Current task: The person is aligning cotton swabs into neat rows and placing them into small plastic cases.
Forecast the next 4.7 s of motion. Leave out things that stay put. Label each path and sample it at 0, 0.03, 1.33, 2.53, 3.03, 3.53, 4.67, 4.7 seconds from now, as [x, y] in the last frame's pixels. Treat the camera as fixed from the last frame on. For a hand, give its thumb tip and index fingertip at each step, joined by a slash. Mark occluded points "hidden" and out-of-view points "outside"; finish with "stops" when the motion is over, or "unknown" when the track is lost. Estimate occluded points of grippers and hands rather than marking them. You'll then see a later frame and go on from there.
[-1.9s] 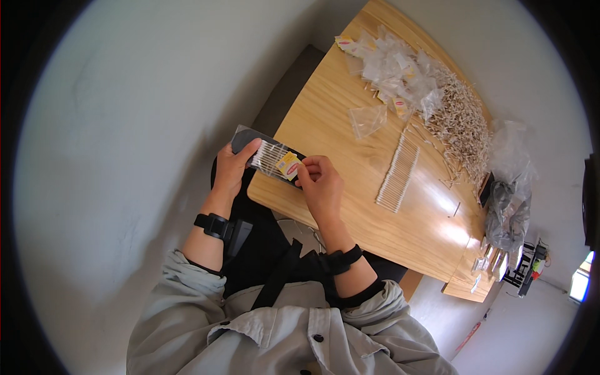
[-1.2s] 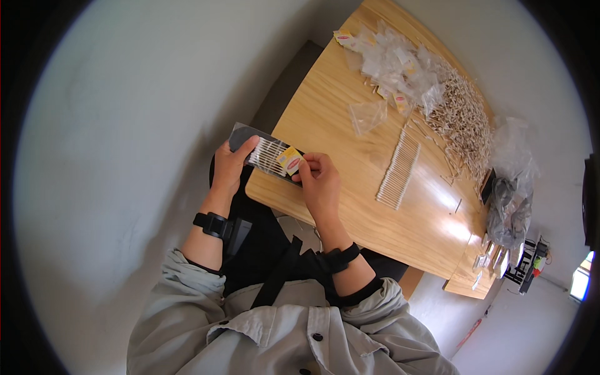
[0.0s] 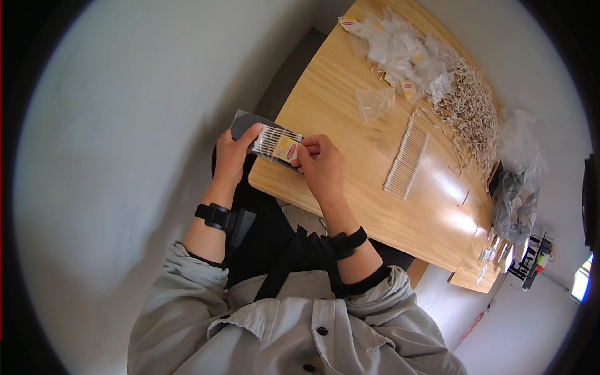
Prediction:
single cotton swab: [393, 195] [393, 195] [393, 195] [395, 195] [346, 156] [302, 137] hidden hidden
left hand: [259, 125]/[258, 125] [259, 125]/[258, 125] [253, 118]/[254, 120] [235, 125]/[237, 132] [250, 122]/[250, 121] [256, 122]/[256, 123] [258, 116]/[258, 122] [259, 116]/[258, 122]
right hand: [300, 146]/[303, 145] [298, 148]/[301, 146] [306, 141]/[315, 125] [391, 204]/[396, 199] [349, 171]/[351, 167] [319, 146]/[316, 142] [303, 133]/[314, 116] [300, 132]/[311, 115]

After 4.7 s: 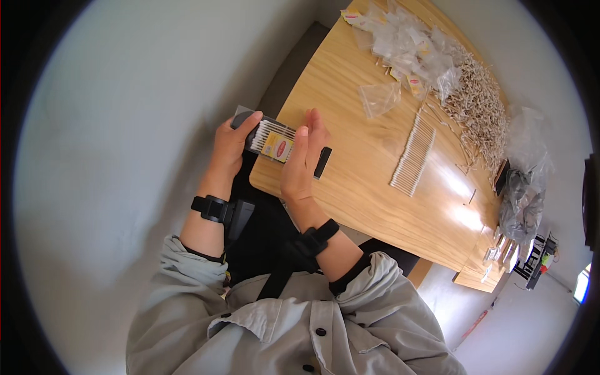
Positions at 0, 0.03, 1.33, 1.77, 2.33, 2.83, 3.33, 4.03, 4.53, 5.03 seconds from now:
bunch of cotton swabs: [406, 179] [406, 179] [397, 166] [387, 182] [360, 180] [339, 173] [324, 159] [316, 158] [306, 154] [308, 153]
left hand: [257, 113]/[257, 119] [258, 113]/[258, 119] [388, 195]/[402, 156] [381, 206]/[390, 168] [350, 207]/[360, 164] [335, 204]/[339, 153] [324, 191]/[325, 141] [319, 195]/[319, 142] [253, 132]/[227, 98] [292, 163]/[293, 111]
right hand: [303, 130]/[315, 112] [300, 129]/[312, 111] [424, 197]/[430, 188] [425, 200]/[431, 191] [389, 181]/[386, 164] [386, 181]/[386, 164] [359, 150]/[358, 132] [335, 138]/[344, 119] stops

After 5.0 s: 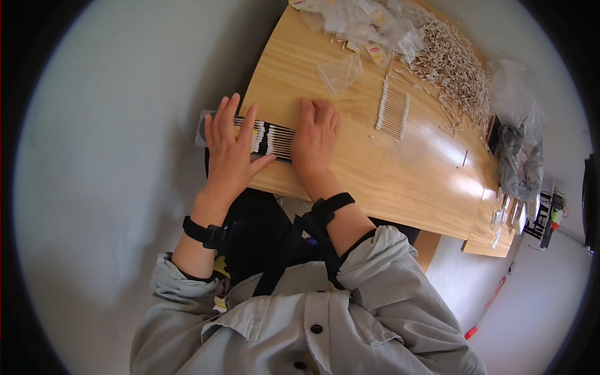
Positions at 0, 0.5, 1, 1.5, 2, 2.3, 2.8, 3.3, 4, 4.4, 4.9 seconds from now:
bunch of cotton swabs: [282, 142] [285, 144] [281, 143] [275, 142] [254, 136] [262, 139] [234, 133] hidden hidden hidden hidden
bunch of cotton swabs: [391, 124] [391, 124] [391, 124] [391, 124] [391, 124] [391, 124] [391, 124] [391, 124] [384, 135] [368, 152] [341, 151]
left hand: [267, 155]/[255, 103] [294, 192]/[287, 136] [217, 115]/[207, 112] [223, 116]/[228, 119] [222, 114]/[222, 116] [219, 113]/[222, 117] [219, 114]/[221, 118] [274, 136]/[246, 104] [385, 164]/[381, 120] [359, 183]/[365, 136] [341, 180]/[343, 134]
right hand: [304, 121]/[306, 101] [299, 122]/[311, 101] [305, 120]/[309, 101] [300, 120]/[302, 100] [280, 112]/[286, 93] [289, 123]/[295, 107] [256, 118]/[268, 102] [388, 145]/[391, 135] [398, 138]/[396, 125] [393, 145]/[383, 128] [376, 141]/[363, 123]

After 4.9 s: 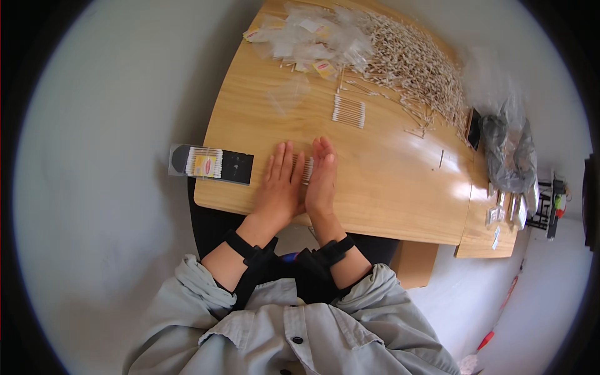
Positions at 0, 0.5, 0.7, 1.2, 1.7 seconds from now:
bunch of cotton swabs: [298, 169] [278, 171] [280, 170] [255, 169] [239, 165]
left hand: [306, 198]/[301, 153] [297, 204]/[282, 156] [295, 201]/[282, 155] [273, 201]/[252, 154] [188, 155]/[164, 145]
right hand: [332, 155]/[322, 139] [324, 158]/[326, 143] [311, 150]/[307, 138] [273, 149]/[282, 128] [261, 146]/[263, 125]

